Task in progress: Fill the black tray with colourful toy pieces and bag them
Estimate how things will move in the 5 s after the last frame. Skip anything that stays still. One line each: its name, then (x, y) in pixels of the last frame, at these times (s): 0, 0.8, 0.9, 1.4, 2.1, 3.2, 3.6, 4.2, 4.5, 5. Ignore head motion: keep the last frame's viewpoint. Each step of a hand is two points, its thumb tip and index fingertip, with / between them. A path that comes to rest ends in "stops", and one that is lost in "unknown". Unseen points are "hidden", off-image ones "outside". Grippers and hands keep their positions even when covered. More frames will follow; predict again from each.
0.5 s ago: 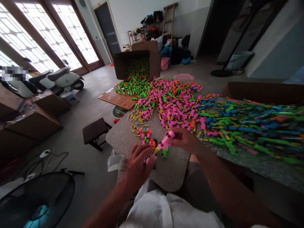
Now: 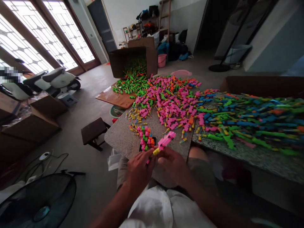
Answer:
pink toy with yellow stem: (164, 142) (153, 129) (152, 130) (150, 132) hidden hidden hidden hidden hidden hidden
pink toy with yellow stem: hidden hidden hidden hidden (168, 119) (161, 134) (157, 138) (152, 140) (149, 141) (149, 141)
left hand: (153, 156)/(155, 152) (139, 151)/(141, 147) (140, 151)/(142, 146) (141, 152)/(142, 146) (142, 151)/(143, 146) (143, 151)/(143, 146) (143, 150)/(143, 146) (142, 151)/(143, 147) (138, 155)/(139, 150) (137, 154)/(138, 150)
right hand: (158, 155)/(156, 150) (151, 136)/(151, 136) (151, 136)/(152, 136) (151, 138)/(151, 138) (168, 120)/(165, 120) (156, 143)/(156, 145) (154, 143)/(153, 144) unknown

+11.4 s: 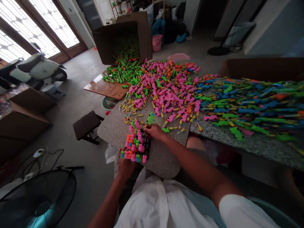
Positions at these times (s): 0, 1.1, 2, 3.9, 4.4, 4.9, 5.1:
green toy with yellow stem: (150, 120) (142, 124) hidden hidden hidden hidden hidden
right hand: (144, 130)/(144, 132) (142, 130)/(142, 132) (145, 128)/(145, 131) (162, 82)/(164, 81) (161, 93)/(163, 93) (173, 117)/(171, 118) (165, 130)/(163, 128)

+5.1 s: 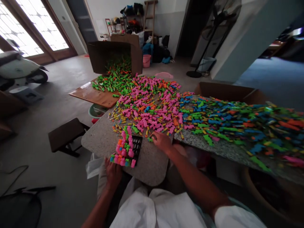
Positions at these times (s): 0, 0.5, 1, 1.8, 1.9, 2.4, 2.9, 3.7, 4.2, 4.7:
black slotted tray: (132, 150) (133, 150) (130, 156) (130, 158) (131, 158) (131, 155) (131, 155) (131, 157) (129, 156) (128, 154)
green toy with yellow stem: (150, 139) (150, 139) (146, 132) (128, 137) (128, 137) (128, 137) hidden hidden hidden hidden
green toy with yellow stem: (136, 130) (136, 130) (136, 130) (136, 130) (136, 130) (136, 130) (136, 129) (131, 141) stops
green toy with yellow stem: hidden hidden hidden hidden hidden hidden hidden hidden (210, 138) (200, 130)
left hand: (119, 162)/(121, 158) (122, 165)/(121, 158) (121, 172)/(122, 164) stops
right hand: (153, 138)/(151, 136) (159, 140)/(157, 137) (148, 141)/(148, 141) (130, 141)/(131, 141) (130, 142)/(130, 141) (139, 133)/(141, 132) (136, 138)/(137, 138) (132, 148)/(133, 147) (144, 141)/(142, 140) (205, 133)/(205, 132)

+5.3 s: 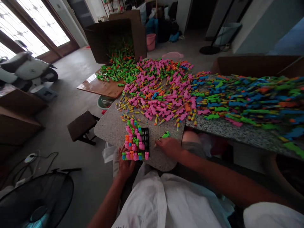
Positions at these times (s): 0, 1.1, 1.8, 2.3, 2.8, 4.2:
black slotted tray: (141, 142) (141, 142) (141, 141) (141, 141) (141, 141) (143, 136)
green toy with yellow stem: (165, 136) (150, 130) (156, 128) (150, 133) (145, 136) (146, 133)
right hand: (161, 145)/(157, 146) (151, 141)/(152, 141) (148, 140)/(147, 141) (144, 141)/(143, 142) (144, 141)/(144, 139) unknown

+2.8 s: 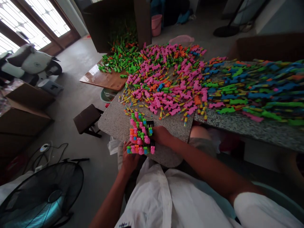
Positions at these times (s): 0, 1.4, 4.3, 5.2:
green toy with yellow stem: hidden hidden (233, 104) (156, 131)

